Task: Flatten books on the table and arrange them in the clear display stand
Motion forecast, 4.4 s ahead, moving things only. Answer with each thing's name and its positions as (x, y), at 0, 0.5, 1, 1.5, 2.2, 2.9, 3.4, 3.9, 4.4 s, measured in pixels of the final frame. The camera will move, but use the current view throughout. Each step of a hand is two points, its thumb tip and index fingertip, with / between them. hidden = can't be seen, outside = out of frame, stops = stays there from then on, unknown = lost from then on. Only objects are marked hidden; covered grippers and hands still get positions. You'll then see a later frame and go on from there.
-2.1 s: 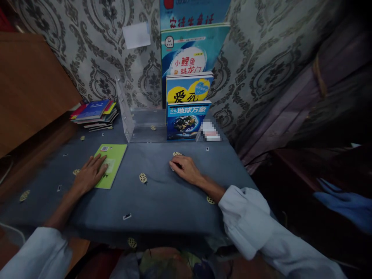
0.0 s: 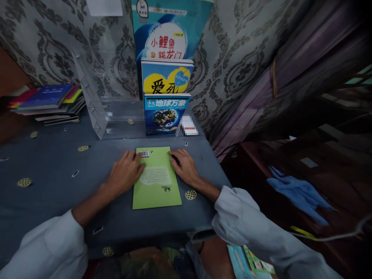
left hand: (142, 163)/(140, 157) (145, 161)/(146, 152) (163, 161)/(165, 152) (168, 159)/(171, 150) (169, 160)/(174, 155) (172, 185)/(181, 181) (176, 210)/(188, 206) (166, 173)/(170, 161) (146, 170)/(150, 151)
right hand: (171, 158)/(165, 154) (171, 159)/(164, 153) (174, 159)/(168, 145) (174, 158)/(171, 141) (172, 153)/(165, 144) (174, 153)/(164, 146) stops

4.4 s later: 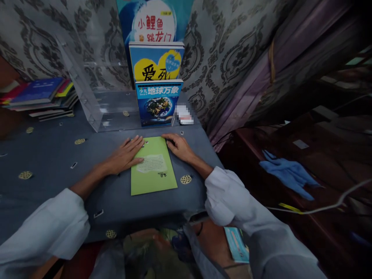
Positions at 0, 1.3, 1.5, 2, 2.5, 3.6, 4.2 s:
left hand: (142, 159)/(145, 141) (165, 231)/(178, 189) (173, 225)/(185, 188) (172, 190)/(185, 181) (170, 183)/(184, 176) (174, 190)/(180, 169) (145, 149)/(144, 136)
right hand: (167, 142)/(159, 137) (167, 143)/(158, 137) (167, 142)/(159, 137) (168, 143)/(159, 137) (157, 148)/(149, 144) (157, 144)/(155, 133) (159, 143)/(156, 133)

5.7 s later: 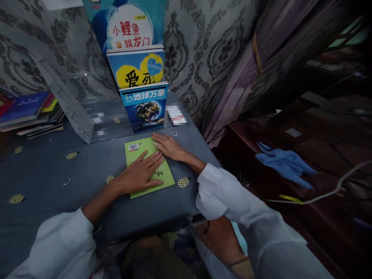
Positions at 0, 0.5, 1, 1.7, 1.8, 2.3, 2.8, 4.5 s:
left hand: (162, 183)/(166, 157) (166, 194)/(178, 174) (150, 158)/(150, 144) (130, 153)/(136, 141) stops
right hand: (153, 144)/(150, 137) (154, 144)/(150, 137) (154, 143)/(150, 137) (135, 158)/(131, 145) (141, 153)/(140, 141) (153, 163)/(155, 148) (155, 179)/(155, 160) (154, 177)/(154, 161)

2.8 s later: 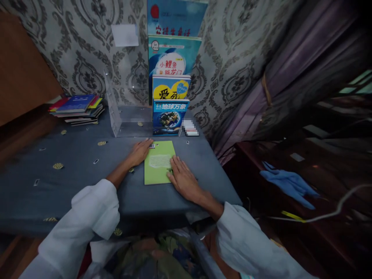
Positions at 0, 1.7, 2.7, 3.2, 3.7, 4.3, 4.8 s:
right hand: (167, 174)/(168, 160) (166, 173)/(168, 160) (166, 173)/(167, 161) (164, 169)/(163, 161) (162, 149)/(160, 143) stops

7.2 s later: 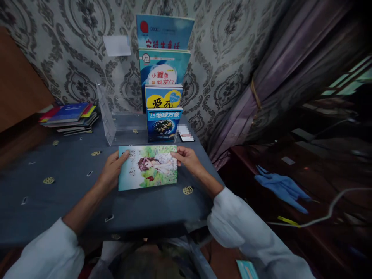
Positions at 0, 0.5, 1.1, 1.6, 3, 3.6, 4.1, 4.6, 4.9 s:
green paperback with girl on cover: (148, 167) (153, 168) (159, 173) (157, 173) (157, 173) (156, 170) (154, 172) stops
left hand: (133, 151)/(132, 155) (134, 165)/(134, 159) (139, 170)/(145, 166) (142, 162)/(145, 158) (158, 169)/(157, 155) (172, 204)/(183, 190) (166, 196)/(182, 194) (164, 197)/(182, 195) (162, 197)/(180, 195)
right hand: (169, 153)/(174, 158) (168, 155)/(175, 160) (176, 182)/(179, 180) (161, 165)/(159, 166) (165, 145)/(158, 146) (164, 146)/(157, 146) (156, 164)/(154, 154) (139, 169)/(135, 158) (154, 162)/(154, 152)

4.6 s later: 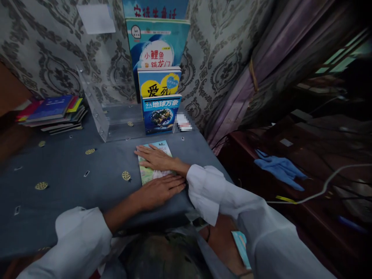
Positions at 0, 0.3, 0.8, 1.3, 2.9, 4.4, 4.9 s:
green paperback with girl on cover: (156, 165) (155, 166) (156, 167) (157, 166) (157, 150) (161, 119) (161, 118)
left hand: (169, 191)/(186, 186) (166, 190)/(184, 187) (165, 207)/(172, 188) (150, 165)/(144, 151) (153, 134)/(148, 131) (148, 120)/(146, 116) (149, 120)/(147, 119)
right hand: (139, 164)/(133, 154) (154, 156)/(153, 146) (164, 171)/(162, 157) (165, 173)/(164, 159) unknown

